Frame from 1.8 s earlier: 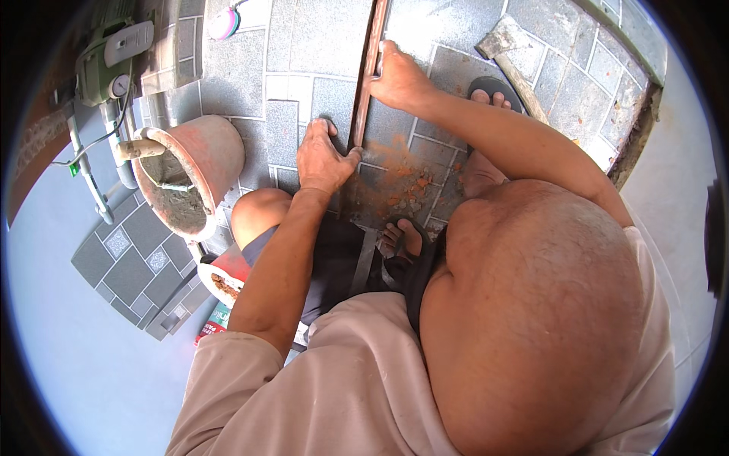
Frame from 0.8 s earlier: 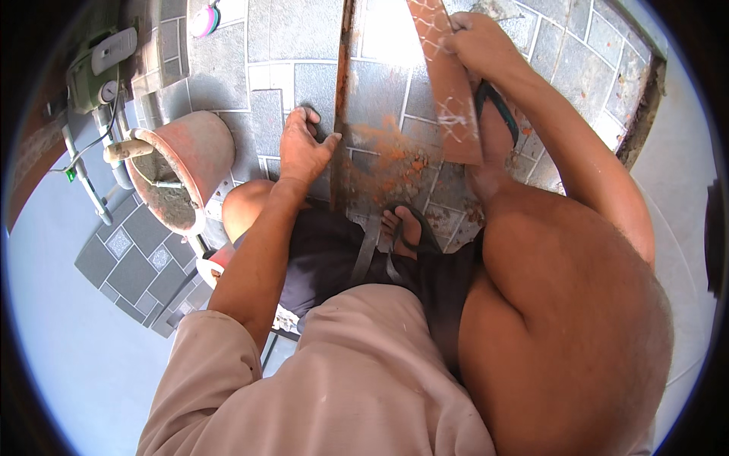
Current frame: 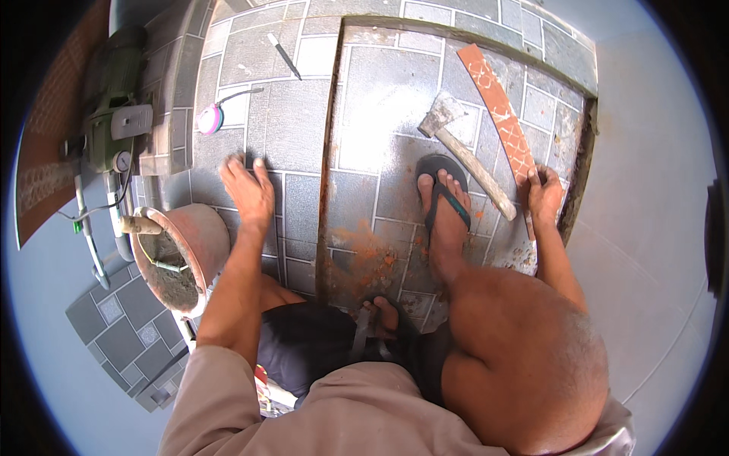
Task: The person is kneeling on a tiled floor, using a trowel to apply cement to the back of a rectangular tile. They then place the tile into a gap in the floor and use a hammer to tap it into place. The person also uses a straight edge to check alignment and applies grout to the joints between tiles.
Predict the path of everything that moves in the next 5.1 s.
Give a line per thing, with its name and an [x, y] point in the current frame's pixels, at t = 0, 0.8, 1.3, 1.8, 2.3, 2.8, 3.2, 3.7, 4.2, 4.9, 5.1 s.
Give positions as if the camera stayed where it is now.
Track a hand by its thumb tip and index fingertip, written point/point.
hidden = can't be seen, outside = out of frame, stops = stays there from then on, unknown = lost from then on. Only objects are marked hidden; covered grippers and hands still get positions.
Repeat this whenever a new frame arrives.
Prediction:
long narrow terracotta-backed tile strip: [510, 131] [538, 222] stops
wooden-handled hatchet hammer: [462, 153] [490, 138] [478, 140] [435, 228] [347, 254] [352, 248] [339, 255] [351, 260] [343, 266] [365, 266] [340, 272]
left hand: [259, 161]/[241, 155] [247, 140]/[225, 137] [251, 134]/[223, 136] [245, 133]/[220, 136] [241, 128]/[217, 134] stops
right hand: [533, 171]/[539, 167] [510, 149]/[492, 126] [466, 145]/[466, 132] [416, 178]/[423, 191] [345, 255]/[352, 268] [343, 257]/[348, 266] [335, 266]/[346, 272] [338, 270]/[348, 277] [334, 274]/[342, 284] [353, 275]/[348, 281] [341, 278]/[346, 286]

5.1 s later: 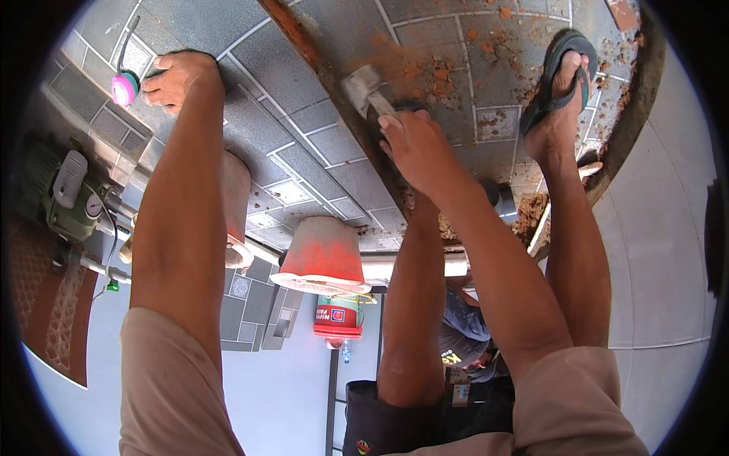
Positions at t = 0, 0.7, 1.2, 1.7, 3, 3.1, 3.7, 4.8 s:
wooden-handled hatchet hammer: [384, 111] [403, 100] [395, 99] [382, 106] [401, 72] [393, 74] [376, 94] [389, 89]
right hand: [387, 121]/[399, 126] [382, 120]/[397, 126] [382, 112]/[395, 120] [381, 113]/[397, 118] [379, 87]/[385, 104] [369, 90]/[384, 104] [374, 101]/[388, 118] [369, 101]/[386, 115]

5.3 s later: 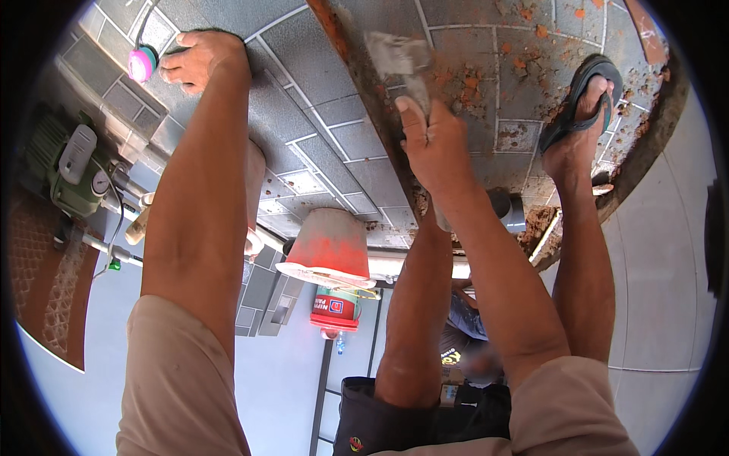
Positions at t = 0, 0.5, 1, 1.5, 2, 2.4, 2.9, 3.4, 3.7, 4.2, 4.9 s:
wooden-handled hatchet hammer: [417, 95] [404, 109] [412, 88] [419, 91] [420, 93] [415, 106] [409, 103] outside outside stops
right hand: [393, 108]/[409, 123] [394, 121]/[413, 126] [406, 95]/[424, 97] [413, 96]/[431, 96] [411, 102]/[432, 105] [406, 111]/[420, 126] [403, 111]/[416, 126] outside outside [399, 88]/[377, 67] outside

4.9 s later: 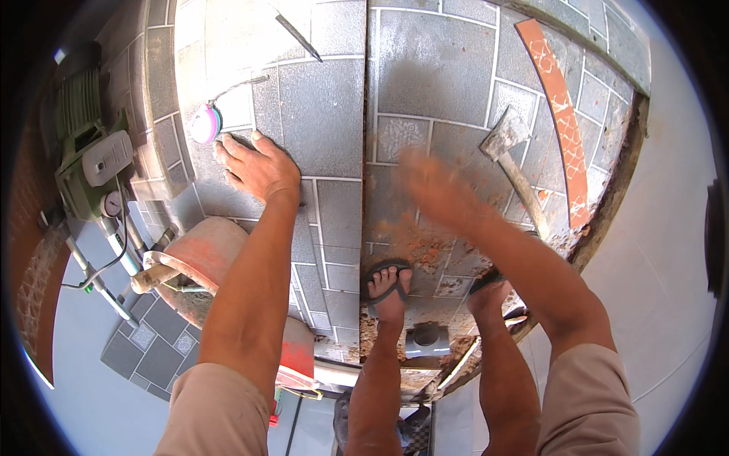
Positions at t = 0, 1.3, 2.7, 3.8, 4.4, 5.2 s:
long narrow terracotta-backed tile strip: [565, 116] [571, 126] [545, 144] stops
right hand: [413, 182]/[395, 157] [565, 113]/[582, 102] [619, 80]/[619, 76] [625, 97]/[635, 100] [632, 97]/[642, 99] [631, 89]/[628, 82]

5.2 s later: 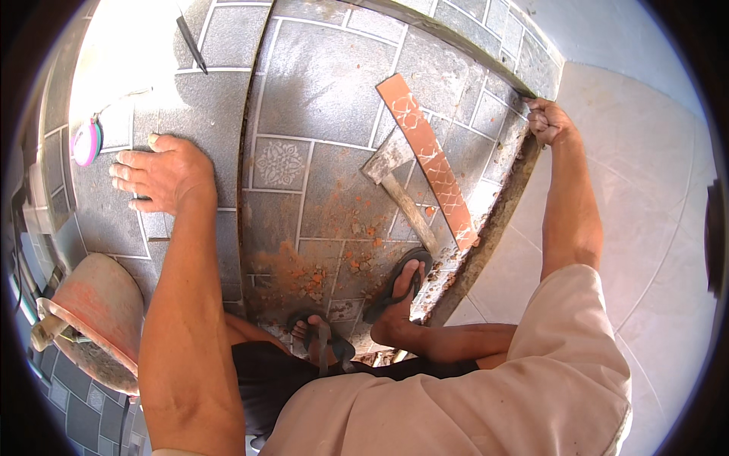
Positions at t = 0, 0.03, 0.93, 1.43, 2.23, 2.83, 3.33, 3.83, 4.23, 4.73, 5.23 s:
left hand: [154, 137]/[117, 158] [154, 137]/[117, 158] [159, 135]/[120, 157] [163, 132]/[123, 155] [167, 129]/[124, 154] [170, 129]/[125, 154] unknown
right hand: [529, 104]/[527, 98] [528, 104]/[526, 98] [512, 86]/[506, 81] [499, 73]/[494, 70] [459, 45]/[454, 42] [413, 18]/[408, 19] outside outside outside outside [157, 189]/[128, 178]

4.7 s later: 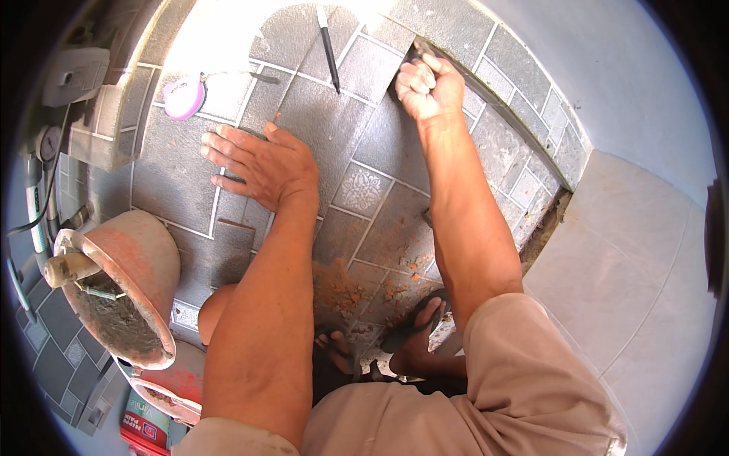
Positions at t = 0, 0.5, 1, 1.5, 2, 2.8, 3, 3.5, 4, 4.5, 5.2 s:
left hand: [274, 125]/[222, 128] [282, 119]/[232, 125] [286, 122]/[240, 125] [273, 130]/[226, 131] [260, 122]/[214, 125] [247, 120]/[203, 124] [248, 120]/[203, 124] [253, 123]/[208, 126] [260, 123]/[212, 126] [248, 135]/[204, 134] [276, 123]/[223, 124]
right hand: [434, 57]/[435, 66] [303, 180]/[266, 156] [132, 293]/[100, 316] [173, 257]/[132, 256] [511, 179]/[509, 174] [494, 141]/[506, 113] [491, 134]/[513, 124] [455, 100]/[493, 103] [423, 83]/[465, 78] [129, 137]/[121, 135] [447, 48]/[452, 43]

